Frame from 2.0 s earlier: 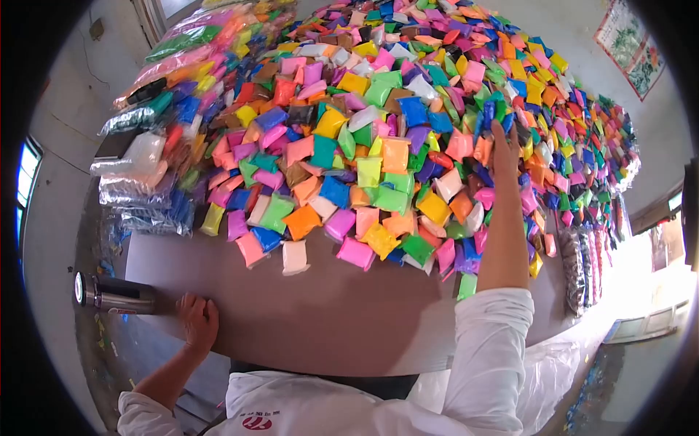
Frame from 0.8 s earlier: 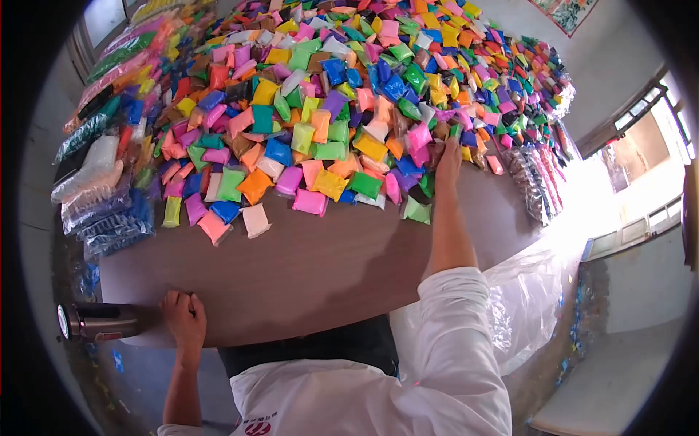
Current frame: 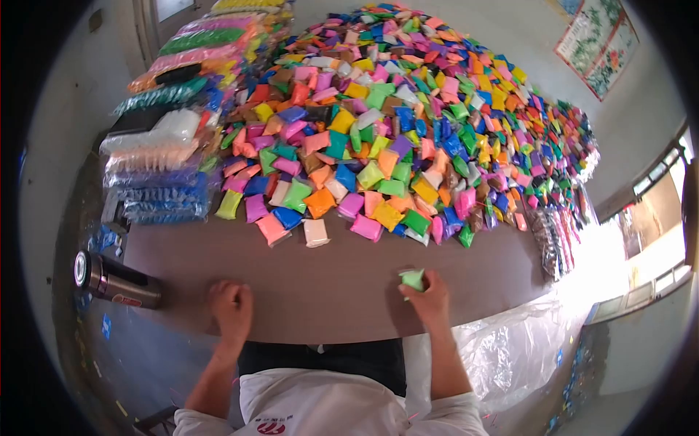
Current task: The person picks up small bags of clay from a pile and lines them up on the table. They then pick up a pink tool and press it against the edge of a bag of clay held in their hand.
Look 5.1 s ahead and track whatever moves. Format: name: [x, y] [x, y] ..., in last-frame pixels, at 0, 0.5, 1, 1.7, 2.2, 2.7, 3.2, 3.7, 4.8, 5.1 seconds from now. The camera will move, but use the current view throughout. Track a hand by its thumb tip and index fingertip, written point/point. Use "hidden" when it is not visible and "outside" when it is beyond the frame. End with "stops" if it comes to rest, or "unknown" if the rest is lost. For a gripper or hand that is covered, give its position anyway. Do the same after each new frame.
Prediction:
light green clay bag: [412, 280] [315, 285] [317, 288] [317, 269] [249, 279] [239, 272] stops
light green clay bag: [297, 195] [297, 195] [297, 195] [297, 195] [297, 195] [297, 195] [297, 195] [298, 196] [304, 291] [306, 281]
left hand: [246, 290]/[242, 297] [306, 300]/[303, 302] [310, 299]/[303, 298] [309, 299]/[301, 301] [311, 314]/[312, 306] [307, 310]/[309, 300] [307, 310]/[307, 304] [309, 305]/[294, 316] [303, 300]/[304, 306] [300, 295]/[300, 301]
right hand: [403, 288]/[420, 279] [316, 281]/[313, 283] [315, 289]/[312, 283] [317, 271]/[316, 263] [248, 278]/[252, 264] [241, 268]/[245, 252] [248, 251]/[255, 235] [291, 192]/[310, 182] [303, 288]/[302, 285] [303, 281]/[300, 278]

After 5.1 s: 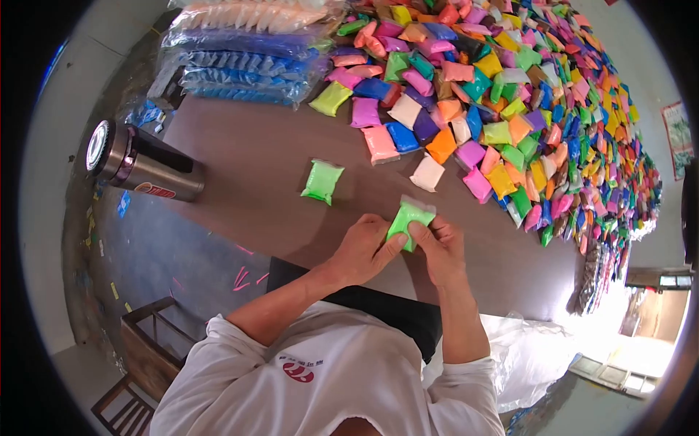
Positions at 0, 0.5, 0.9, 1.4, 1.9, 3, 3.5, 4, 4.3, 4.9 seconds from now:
light green clay bag: [411, 222] [352, 194] stops
light green clay bag: [396, 64] [396, 64] [396, 64] [395, 58] [425, 191] [406, 208] [383, 204] stops
light green clay bag: [352, 27] [352, 27] [352, 27] [352, 27] [352, 27] [352, 27] [352, 27] [352, 27] [352, 27] [386, 43]
left hand: [404, 239]/[393, 242] [402, 263]/[401, 258] [403, 260]/[391, 262] [405, 257]/[385, 264] [406, 249]/[388, 256] [411, 258]/[384, 263] [407, 260]/[384, 265] [409, 261]/[386, 264] [406, 262]/[383, 264] [405, 256]/[385, 262]
right hand: [414, 223]/[407, 217] [357, 191]/[374, 179] [379, 157]/[388, 155] [381, 61]/[405, 54] [429, 189]/[439, 170] [411, 218]/[418, 226] [396, 209]/[409, 214] [391, 118]/[391, 116] [378, 53]/[374, 45] [389, 50]/[389, 49]

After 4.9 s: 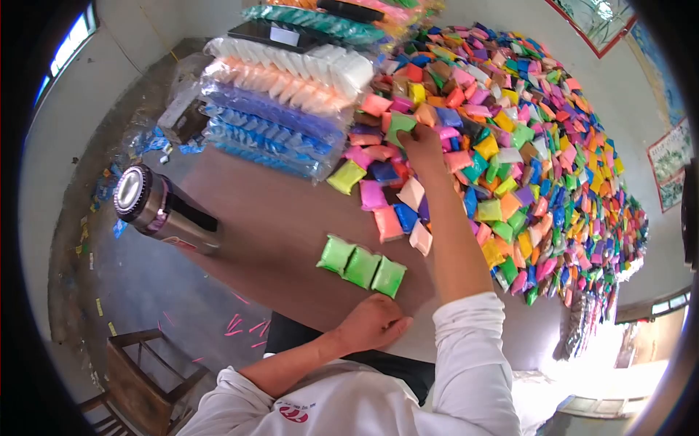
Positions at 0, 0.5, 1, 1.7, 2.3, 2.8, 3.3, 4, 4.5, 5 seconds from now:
light green clay bag: [400, 128] [438, 291] [417, 290] stops
light green clay bag: [502, 231] [502, 231] [502, 231] [502, 231] [509, 228] [412, 325] [416, 327] [439, 297] stops
light green clay bag: [517, 221] [517, 221] [517, 221] [517, 221] [517, 221] [517, 221] [517, 221] [517, 221] [515, 222] [480, 277]
right hand: [402, 135]/[402, 134] [442, 293]/[431, 285] [421, 292]/[435, 284] [426, 293]/[430, 295] [511, 240]/[520, 228] [422, 333]/[429, 317] [419, 330]/[420, 317] [440, 303]/[459, 285] [514, 235]/[522, 229] [482, 290]/[492, 269]

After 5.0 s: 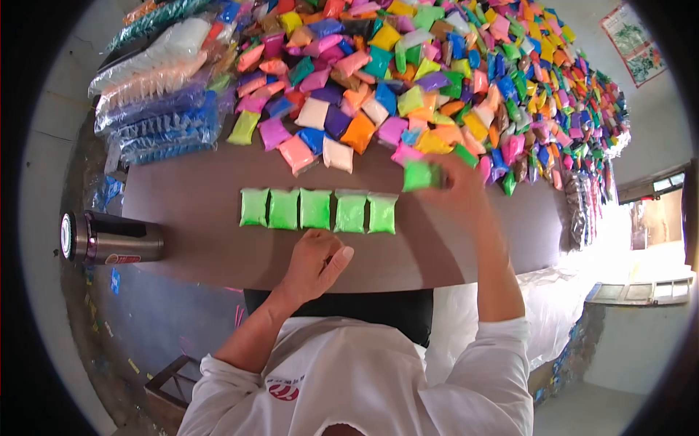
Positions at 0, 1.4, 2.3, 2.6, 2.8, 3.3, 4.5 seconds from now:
light green clay bag: [421, 175] [411, 219] stops
left hand: [352, 253]/[337, 261] [363, 268]/[342, 271] [360, 262]/[345, 265] stops
right hand: [424, 189]/[427, 160] [417, 224]/[425, 201] [459, 102]/[456, 98] [434, 112]/[433, 103] [428, 112]/[433, 99] [429, 106]/[433, 100] [364, 253]/[360, 238]

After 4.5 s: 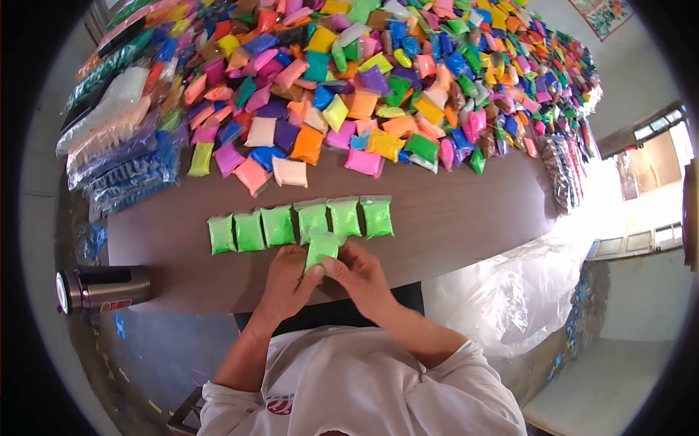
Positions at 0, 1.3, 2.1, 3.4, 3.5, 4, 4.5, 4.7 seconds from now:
light green clay bag: [322, 250] [410, 214] stops
light green clay bag: hidden hidden [464, 131] [445, 186] [454, 173] [437, 216] [443, 216] [443, 216]
left hand: [325, 273]/[318, 273] [375, 278]/[365, 283] stops
right hand: [326, 263]/[322, 248] [470, 151]/[467, 146] [473, 137]/[478, 127] [449, 191]/[447, 185] [455, 181]/[451, 177] [441, 216]/[444, 222] [454, 155]/[453, 153] [422, 111]/[426, 95]

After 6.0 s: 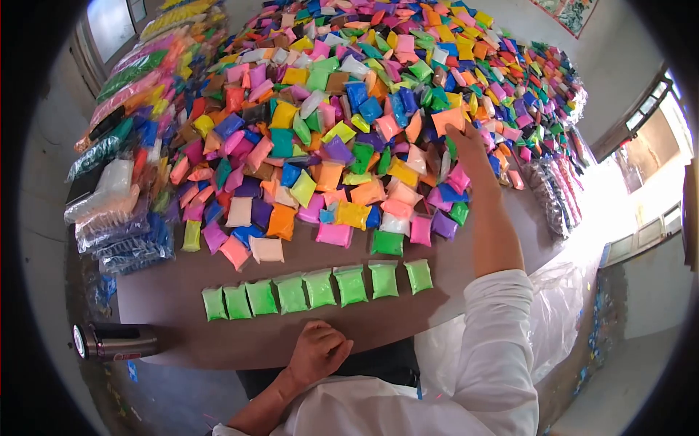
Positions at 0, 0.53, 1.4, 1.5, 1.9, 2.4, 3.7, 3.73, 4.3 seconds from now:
light green clay bag: hidden hidden hidden hidden hidden hidden [434, 99] [437, 107] [397, 313]
peach clay bag: [449, 121] [425, 147] [378, 157] [373, 162] [371, 170] stops
right hand: [448, 127]/[447, 122] [489, 127]/[485, 123] [391, 148]/[397, 141] [392, 149]/[395, 149] [467, 132]/[467, 130] [460, 104]/[458, 106] [442, 102]/[436, 99] [443, 112]/[436, 109] [403, 313]/[397, 305]

